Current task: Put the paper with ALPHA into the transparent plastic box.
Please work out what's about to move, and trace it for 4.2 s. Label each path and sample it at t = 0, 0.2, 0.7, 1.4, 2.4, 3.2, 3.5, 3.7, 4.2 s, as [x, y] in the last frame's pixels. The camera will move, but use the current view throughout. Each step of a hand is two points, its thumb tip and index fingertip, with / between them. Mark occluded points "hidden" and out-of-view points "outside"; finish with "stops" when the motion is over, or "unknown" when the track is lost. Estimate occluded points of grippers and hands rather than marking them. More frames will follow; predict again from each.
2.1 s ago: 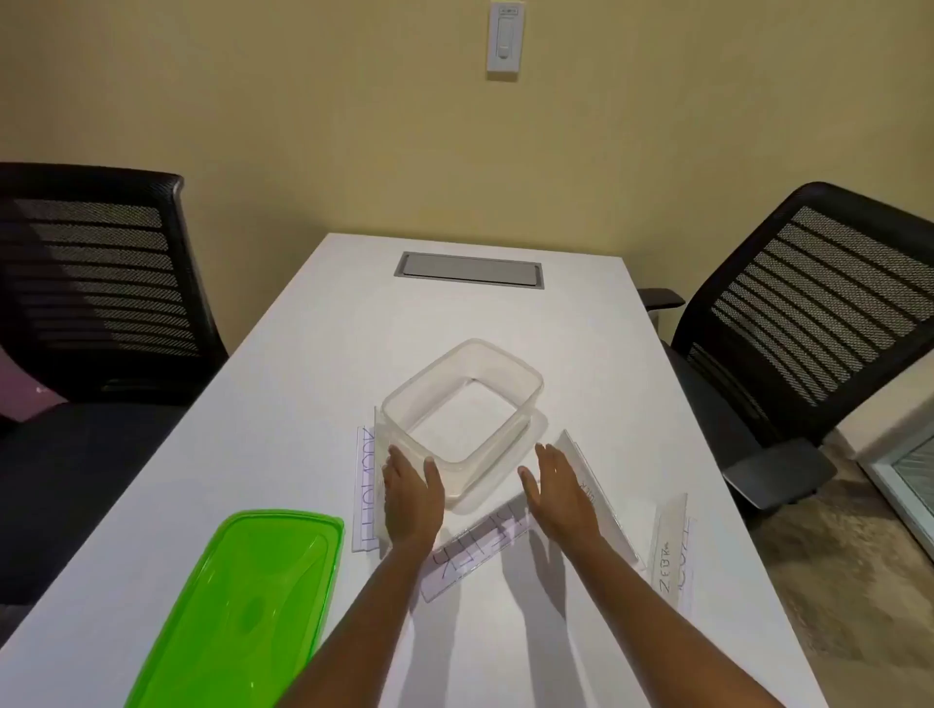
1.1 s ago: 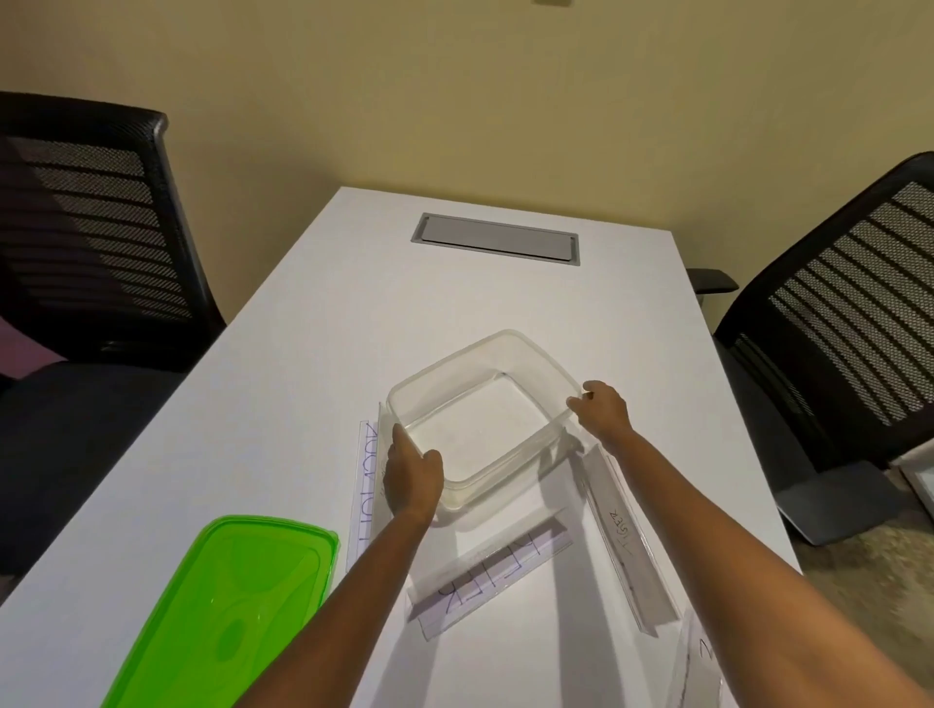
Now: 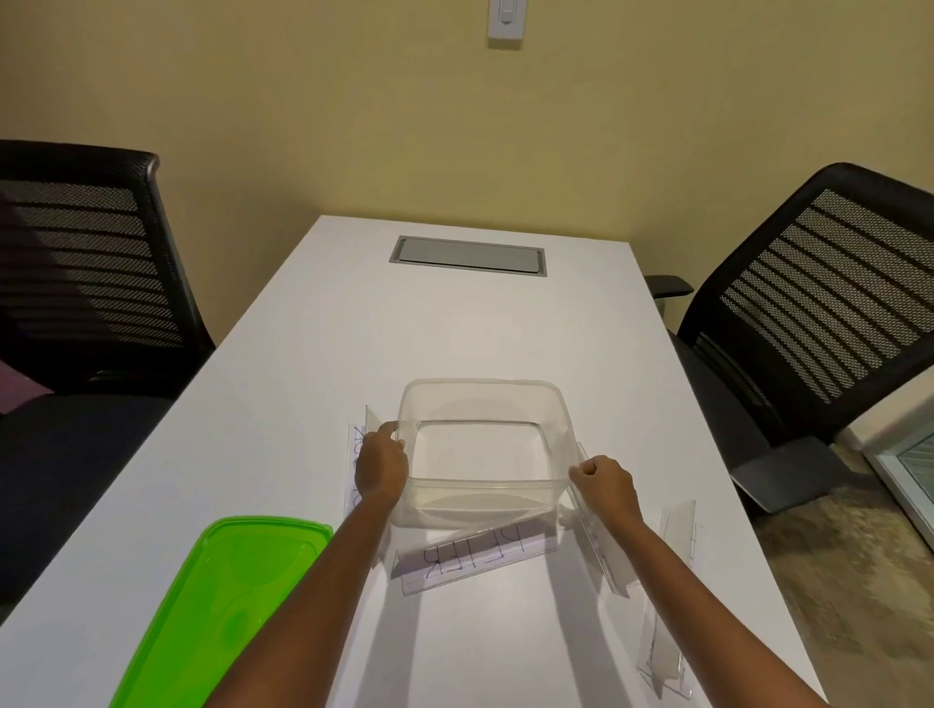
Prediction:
ALPHA paper name card: [476, 552] [476, 552] [476, 552] [475, 544] [517, 493] [490, 434] [487, 425] [485, 431] [484, 438]
left hand: [391, 443]/[395, 427] [393, 443]/[395, 427] [400, 476]/[380, 461] [397, 543]/[403, 527] [416, 476]/[418, 458] [398, 421]/[413, 404] [412, 412]/[420, 411] [423, 418]/[426, 415] [425, 437]/[431, 432]
right hand: [580, 474]/[592, 485] [579, 478]/[597, 493] [581, 502]/[574, 508] [548, 553]/[539, 553] [610, 487]/[610, 481] [585, 420]/[569, 406] [565, 420]/[556, 405] [557, 424]/[547, 410] [547, 436]/[536, 441]

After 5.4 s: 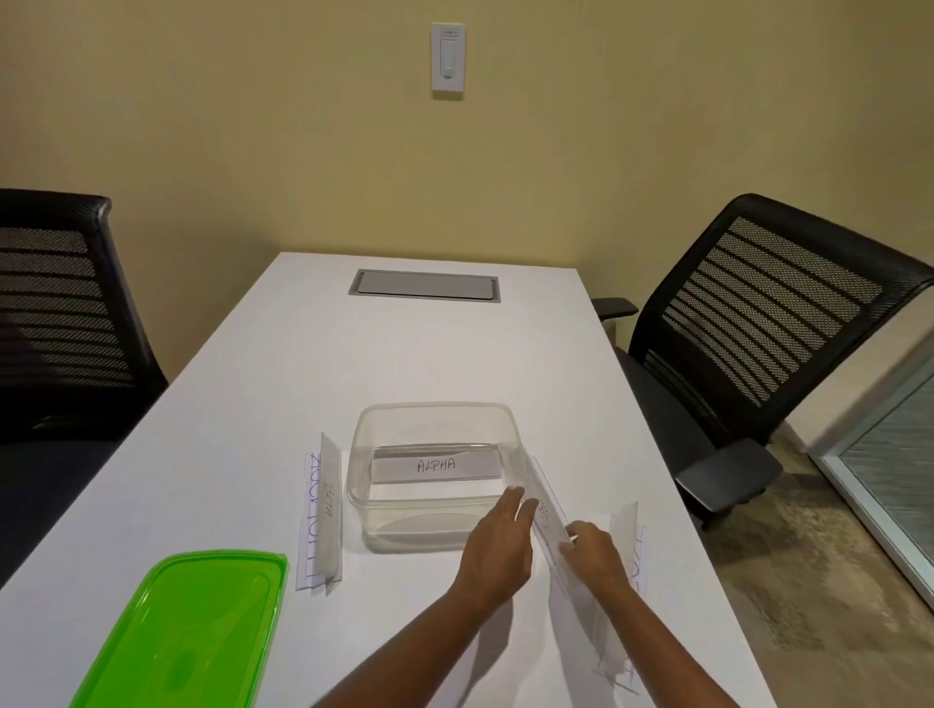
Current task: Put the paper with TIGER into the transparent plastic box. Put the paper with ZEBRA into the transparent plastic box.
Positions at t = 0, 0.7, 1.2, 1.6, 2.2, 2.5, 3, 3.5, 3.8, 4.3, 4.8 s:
TIGER paper name card: [550, 518] [553, 532] [588, 519] [543, 527] [463, 508] [440, 472] [436, 476] [437, 497] [436, 500] [450, 505] [450, 505]
left hand: [521, 548]/[531, 509] [551, 553]/[550, 559] [555, 538]/[556, 546] [490, 523]/[494, 526] [424, 498]/[440, 481] [407, 476]/[411, 440] [396, 483]/[403, 455] [399, 504]/[403, 479] [396, 506]/[404, 480] [460, 451]/[468, 434] [581, 600]/[581, 570]
right hand: [566, 540]/[565, 535] [565, 566]/[565, 571] [592, 521]/[594, 517] [611, 487]/[617, 455] [519, 531]/[502, 467] [492, 474]/[475, 430] [480, 485]/[464, 440] [478, 489]/[466, 454] [483, 488]/[469, 459] [536, 454]/[523, 438] [622, 559]/[641, 549]

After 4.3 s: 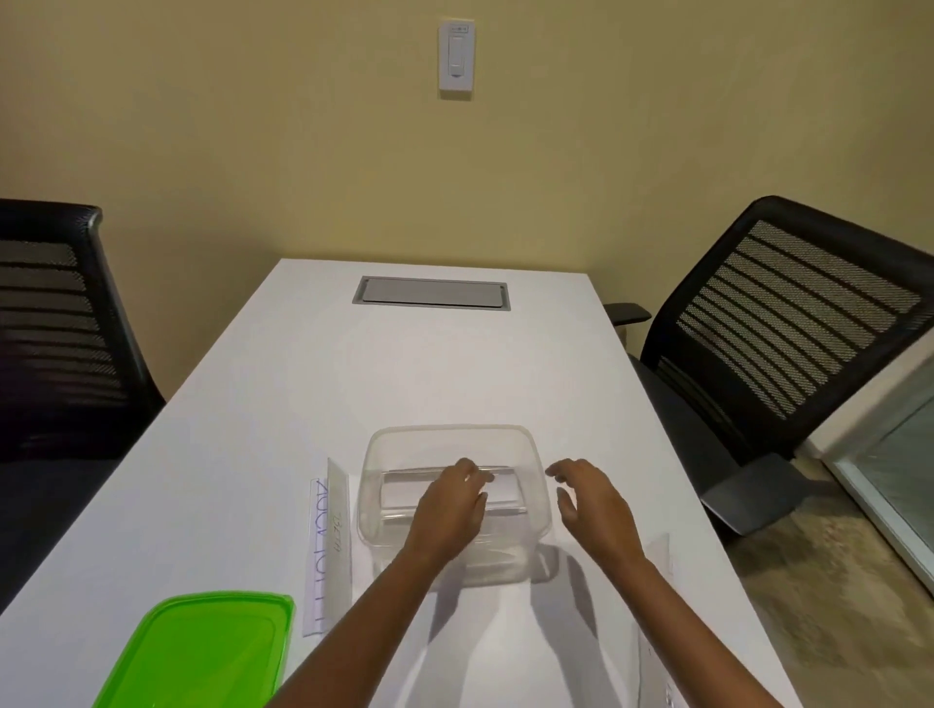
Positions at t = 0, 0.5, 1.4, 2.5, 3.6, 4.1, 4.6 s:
ZEBRA paper name card: [655, 628] [670, 648] [627, 639] [621, 604] [664, 582] [628, 618] [605, 600]
left hand: [482, 483]/[490, 463] [620, 652]/[617, 614] [574, 577]/[575, 589] [522, 532]/[534, 531] [631, 545]/[640, 563] [605, 602]/[620, 600] [544, 619]/[550, 625]
right hand: [565, 486]/[550, 468] [662, 603]/[680, 589] [637, 649]/[621, 630] [681, 591]/[674, 595] [608, 656]/[610, 590] [678, 495]/[662, 489] [650, 543]/[638, 546]

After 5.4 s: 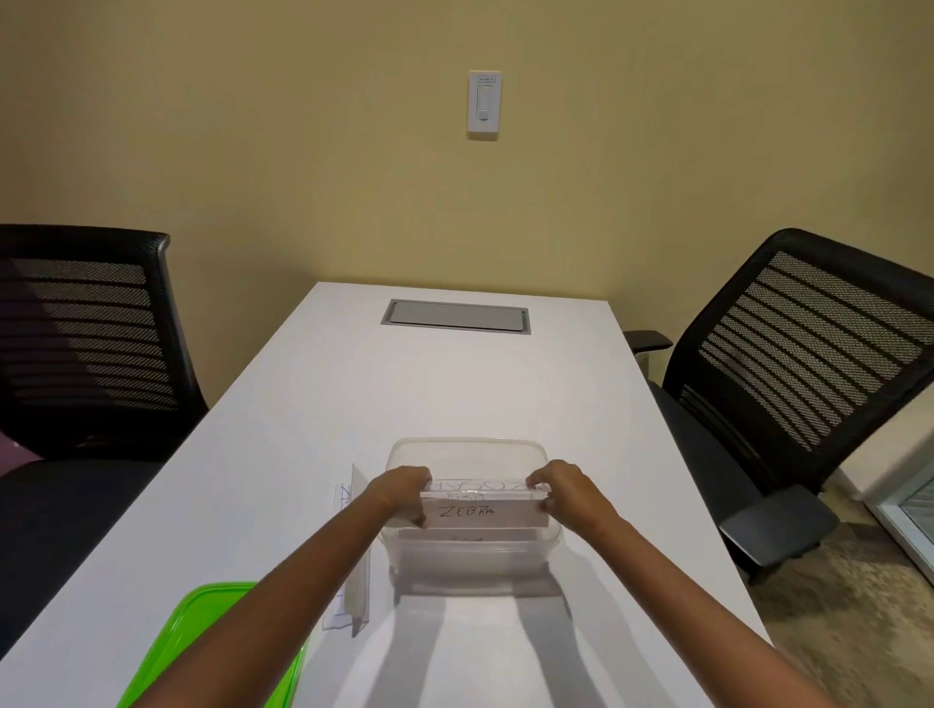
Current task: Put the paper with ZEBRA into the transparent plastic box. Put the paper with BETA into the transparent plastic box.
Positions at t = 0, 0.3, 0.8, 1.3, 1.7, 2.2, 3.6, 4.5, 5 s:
ZEBRA paper name card: [479, 508] [469, 529] [465, 541] stops
BETA paper name card: [350, 552] [350, 552] [350, 552] [350, 552] [350, 552] [351, 534] [350, 501] [476, 472] [471, 486]
left hand: [424, 521]/[423, 482] [420, 535]/[421, 506] [414, 534]/[419, 520] [429, 491]/[436, 483] [356, 538]/[341, 510] [335, 595]/[347, 593] [273, 510]/[263, 498] [409, 455]/[411, 467] [421, 477]/[410, 473]
right hand: [543, 504]/[529, 481] [537, 506]/[521, 497] [534, 510]/[522, 509] [523, 500]/[515, 511] [435, 510]/[424, 505] [394, 574]/[384, 573] [430, 497]/[414, 509] [547, 477]/[541, 482] [518, 480]/[518, 479]

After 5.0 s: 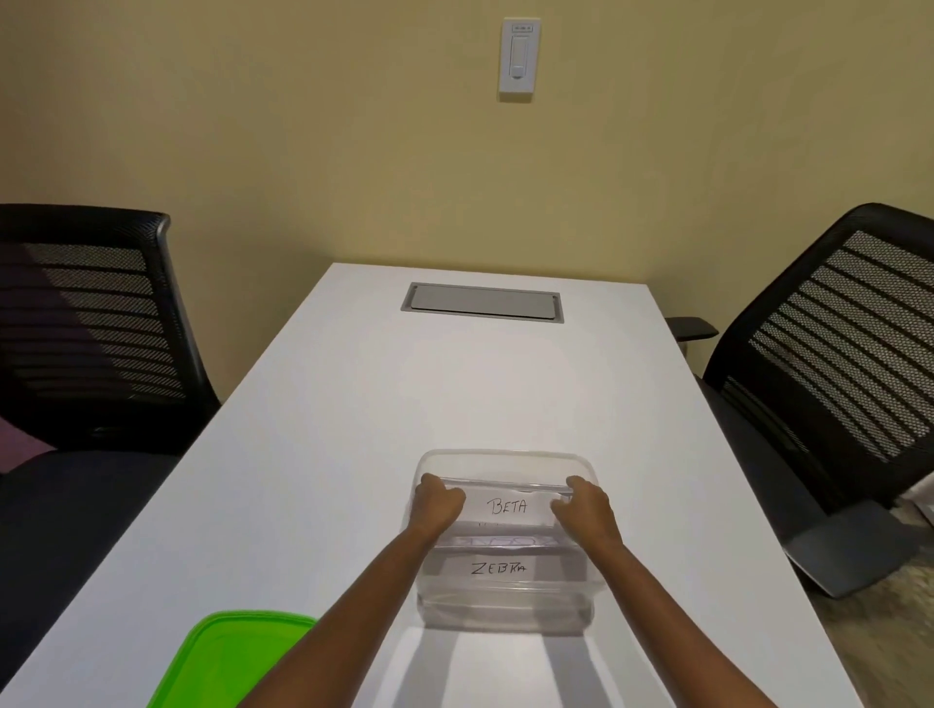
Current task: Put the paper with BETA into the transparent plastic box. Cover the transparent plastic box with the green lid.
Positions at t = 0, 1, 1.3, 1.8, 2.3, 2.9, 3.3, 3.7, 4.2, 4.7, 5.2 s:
green plastic lid: [231, 664] [231, 664] [231, 664] [231, 664] [231, 664] outside [259, 621] [343, 462] [442, 454] [520, 430] [508, 481]
BETA paper name card: [508, 505] [504, 521] [504, 522] [500, 530] stops
left hand: [453, 498]/[439, 489] [474, 530]/[450, 509] [465, 523]/[458, 506] [393, 550]/[410, 514] [334, 676]/[282, 628] outside [260, 636]/[249, 623] [274, 509]/[265, 489] [401, 456]/[405, 427] [388, 478]/[378, 456] [410, 526]/[417, 524]
right hand: [562, 502]/[562, 499] [549, 546]/[559, 539] [558, 545]/[564, 542] [539, 549]/[531, 539] [394, 640]/[375, 610] outside [373, 654]/[373, 623] [398, 518]/[428, 466] [542, 448]/[543, 435] [634, 434]/[629, 416] [597, 484]/[608, 465]

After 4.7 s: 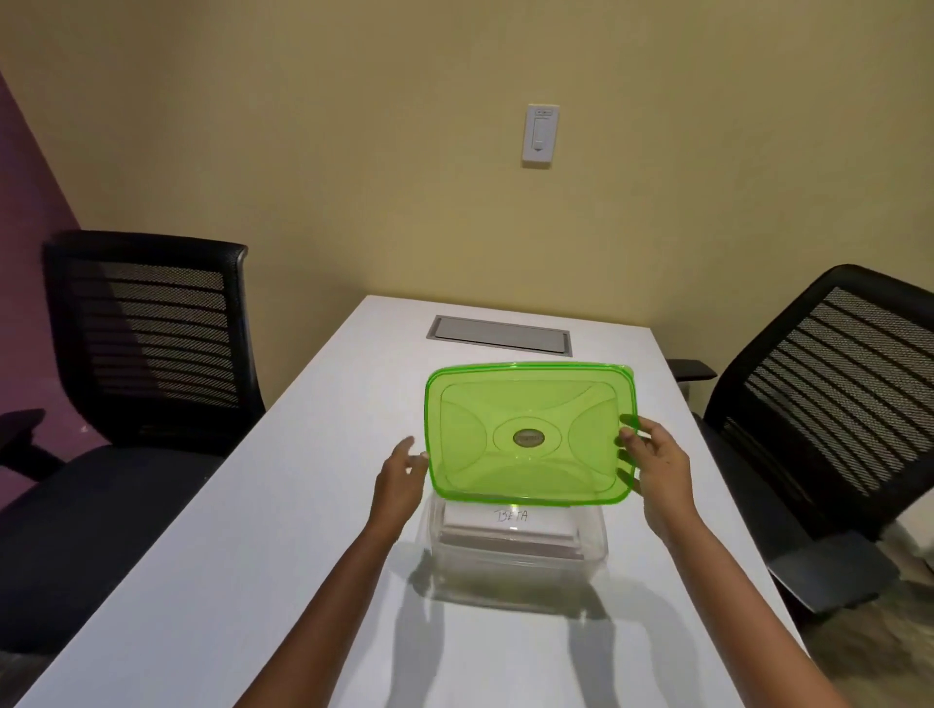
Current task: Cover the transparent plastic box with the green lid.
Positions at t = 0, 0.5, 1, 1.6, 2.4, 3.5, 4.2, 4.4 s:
green plastic lid: [530, 435] [517, 487] [516, 503] [518, 505] [505, 509] stops
left hand: [422, 456]/[413, 442] [434, 505]/[440, 503] [435, 501]/[434, 495] [440, 517]/[429, 510] [421, 531]/[414, 524] [541, 557]/[545, 516] [544, 621]/[549, 577] [549, 616]/[554, 576]
right hand: [621, 430]/[618, 417] [593, 481]/[604, 469] [590, 506]/[601, 496] [595, 525]/[602, 513] [577, 555]/[585, 569] [577, 556]/[589, 573] [578, 561]/[587, 568] [580, 563]/[586, 567]

